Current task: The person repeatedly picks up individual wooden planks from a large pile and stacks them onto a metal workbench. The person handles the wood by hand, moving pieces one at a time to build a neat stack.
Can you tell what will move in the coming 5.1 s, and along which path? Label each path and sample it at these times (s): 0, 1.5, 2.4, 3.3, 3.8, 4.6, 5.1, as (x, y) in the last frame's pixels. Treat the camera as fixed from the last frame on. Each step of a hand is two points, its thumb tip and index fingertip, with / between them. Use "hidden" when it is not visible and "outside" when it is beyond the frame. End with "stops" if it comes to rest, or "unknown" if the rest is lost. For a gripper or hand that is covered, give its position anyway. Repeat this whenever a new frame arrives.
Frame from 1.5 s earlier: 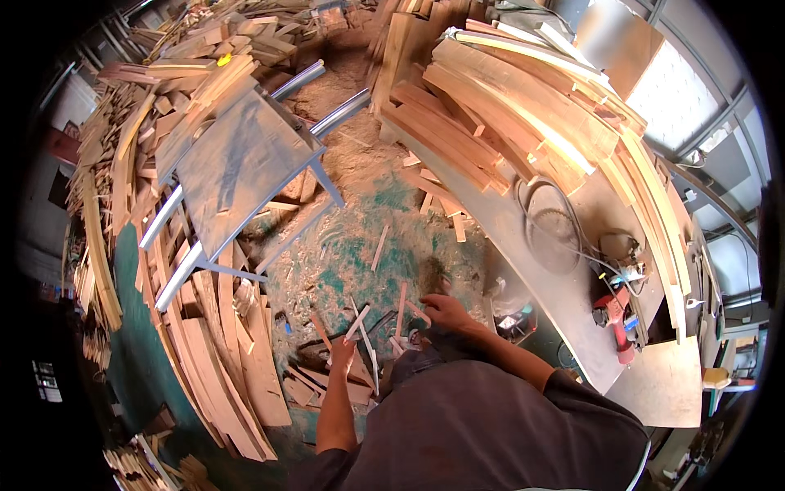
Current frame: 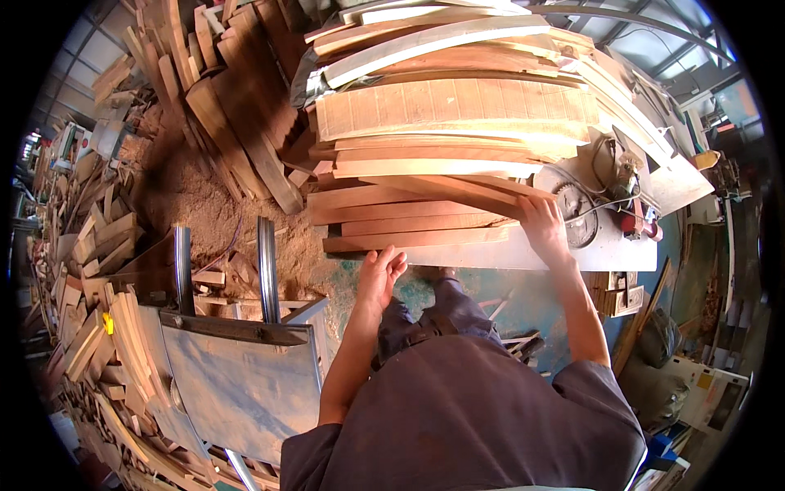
pair of reddish-brown planks: (415, 238) (398, 243) (375, 248) (338, 354) (286, 393) (285, 387) (281, 386)
pair of reddish-brown planks: (411, 215) (411, 215) (411, 215) (411, 215) (411, 215) (389, 220) (295, 338)
left hand: (388, 247)/(384, 252) (407, 247)/(406, 242) (370, 260)/(385, 238) (325, 352)/(324, 345) (277, 385)/(260, 392) (289, 381)/(272, 396) (281, 378)/(274, 392)
right hand: (526, 219)/(524, 197) (480, 241)/(472, 225) (470, 280)/(461, 256) (401, 360)/(382, 343) (342, 338)/(333, 309) (434, 250)/(436, 217) (319, 356)/(315, 333)

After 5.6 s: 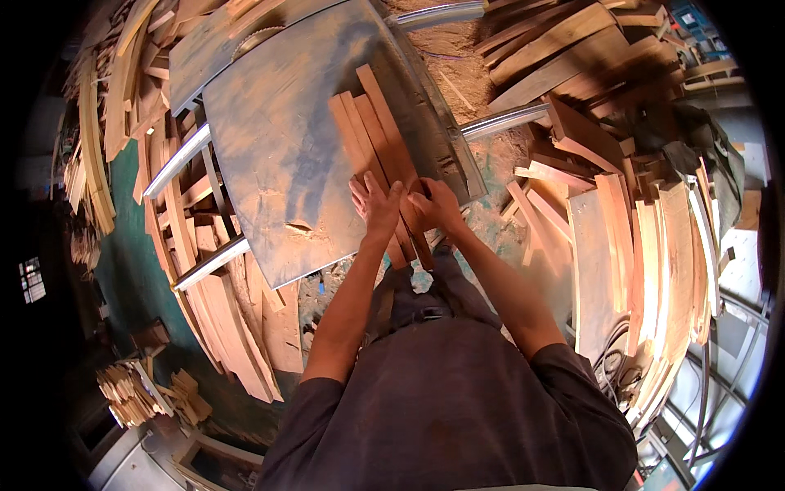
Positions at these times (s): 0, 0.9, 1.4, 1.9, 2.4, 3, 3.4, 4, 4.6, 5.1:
pair of reddish-brown planks: (367, 172) (378, 174) (395, 178) (399, 175) (407, 170) stops
pair of reddish-brown planks: (395, 160) (406, 167) (413, 176) (424, 172) (428, 164) stops
reddish-brown plank: hidden hidden (613, 244) (613, 244) (613, 244) (593, 235) (599, 233) (595, 232) (486, 159) (428, 163)
left hand: (398, 183)/(366, 172) (400, 180)/(374, 168) (402, 169)/(373, 160) (411, 172)/(368, 157) (415, 176)/(370, 159) (412, 177)/(370, 158) (408, 177)/(366, 162) (409, 179)/(371, 165) (419, 183)/(377, 168) (415, 177)/(377, 164)
right hand: (411, 195)/(419, 186) (437, 233)/(435, 226) (417, 256)/(437, 225) (416, 239)/(416, 241) (587, 236)/(611, 229) (594, 253)/(604, 243) (599, 253)/(607, 240) (604, 243)/(600, 239) (491, 157)/(485, 154) (441, 162)/(442, 154)

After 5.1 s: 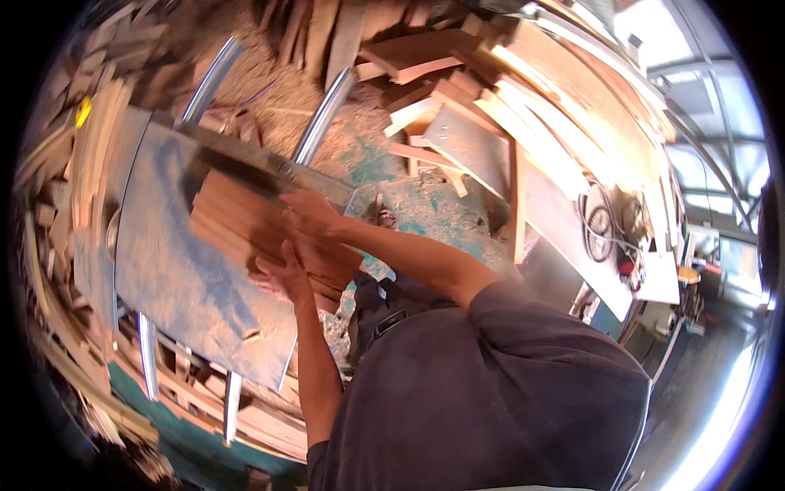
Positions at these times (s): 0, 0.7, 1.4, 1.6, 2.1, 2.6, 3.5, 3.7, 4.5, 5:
narrow tan plank: (518, 203) (518, 202) (547, 141) (529, 149) (529, 149) (529, 149) (535, 138) (533, 135) (552, 196) (582, 236)
reddish-brown plank: hidden hidden (520, 129) (511, 153) (322, 176) (293, 198) stops
left hand: (288, 239)/(257, 252) (287, 224)/(255, 237) (291, 220)/(260, 235) (290, 219)/(259, 231) (287, 228)/(262, 238) (249, 251)/(249, 249) (269, 239)/(240, 243) (273, 235)/(241, 239) (265, 240)/(236, 247) (261, 242)/(232, 248)
right hand: (293, 211)/(290, 203) (509, 194)/(521, 183) (553, 170)/(552, 172) (522, 180)/(527, 171) (363, 214)/(362, 196) (263, 279)/(261, 271) (540, 168)/(548, 154) (544, 166)/(559, 149) (543, 247)/(561, 241) (575, 235)/(579, 249)

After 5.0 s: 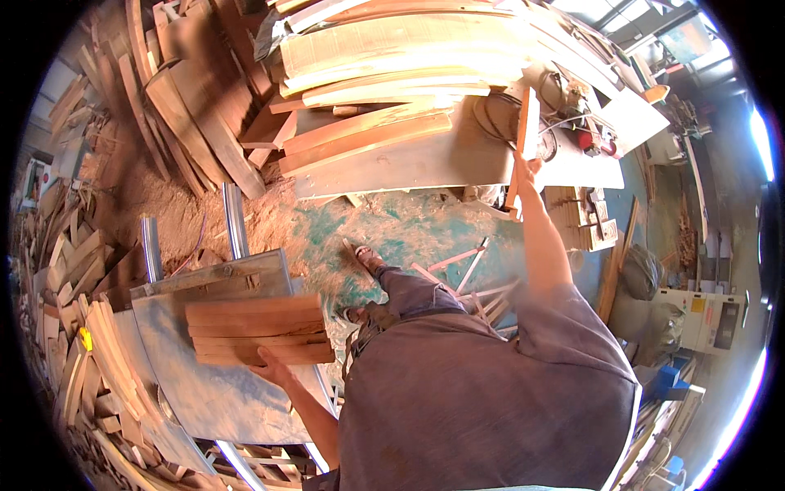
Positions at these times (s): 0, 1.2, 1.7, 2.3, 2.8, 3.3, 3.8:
narrow tan plank: (353, 126) (445, 126) (551, 135) (546, 128) stops
pair of reddish-brown planks: (365, 144) (365, 144) (365, 144) (343, 136) (323, 164) (267, 333) (253, 351)
left hand: (259, 345)/(247, 360) (262, 344)/(250, 356) (261, 345)/(250, 353) (265, 342)/(252, 352) (273, 329)/(258, 347) (258, 333)/(254, 327) (248, 344)/(241, 343)
right hand: (516, 153)/(532, 161) (494, 168)/(503, 143) (536, 145)/(550, 149) (388, 145)/(375, 105) (367, 172)/(354, 141) (292, 322)/(287, 314) (267, 351)/(259, 340)

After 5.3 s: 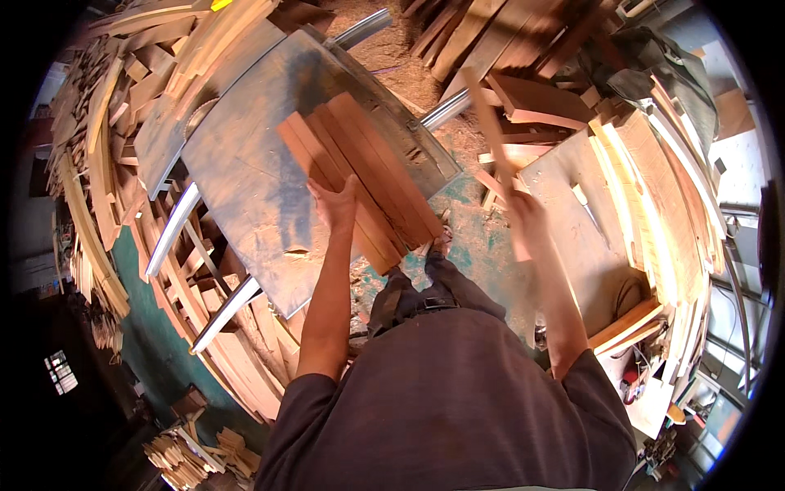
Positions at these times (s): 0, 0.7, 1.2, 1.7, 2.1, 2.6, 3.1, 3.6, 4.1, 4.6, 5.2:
curved reddish-brown plank: (497, 160) (392, 149) stops
pair of pale curved planks: hidden (689, 168) (689, 168) (686, 166) (729, 180) (728, 158) (729, 164) (731, 167) hidden (620, 96) (417, 144)
left hand: (353, 176)/(305, 179) (363, 163)/(321, 151) (351, 164)/(312, 156) (337, 164)/(302, 155) (330, 163)/(296, 158) (345, 164)/(302, 161) (353, 160)/(308, 154) (344, 164)/(297, 158) (598, 153)/(574, 84) (556, 158)/(532, 116) (436, 154)/(434, 144)
right hand: (514, 199)/(511, 195) (449, 212)/(450, 203) (668, 204)/(681, 199) (680, 177)/(693, 160) (720, 186)/(732, 183) (729, 166)/(734, 166) (719, 166)/(726, 164) (730, 166)/(734, 166) unknown

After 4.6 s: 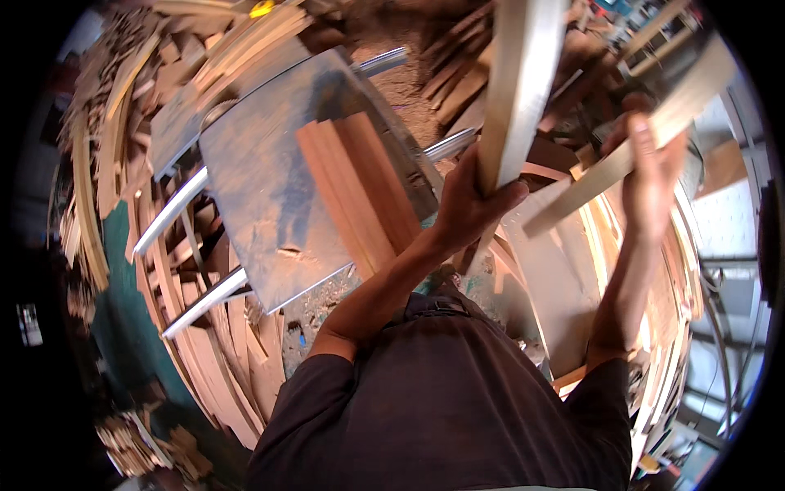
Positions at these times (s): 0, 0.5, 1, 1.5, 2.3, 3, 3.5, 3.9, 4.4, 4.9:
pair of pale curved planks: (577, 129) (407, 172) (391, 161) (376, 181) (369, 179) stops
reddish and pale plank pair: hidden hidden hidden hidden (669, 206) (665, 196) (664, 184) (667, 184) (573, 94) (436, 191)
left hand: (521, 185)/(503, 150) (421, 182)/(422, 175) (384, 171)/(355, 165) (360, 195)/(318, 181) (345, 192)/(301, 186) unknown
right hand: (633, 115)/(636, 102) (429, 174)/(434, 161) (410, 227)/(424, 199) (407, 215)/(414, 193) (662, 213)/(681, 201) (662, 212)/(672, 185) (666, 204)/(677, 181) (671, 198)/(680, 184) (588, 132)/(598, 111) (431, 156)/(427, 133)

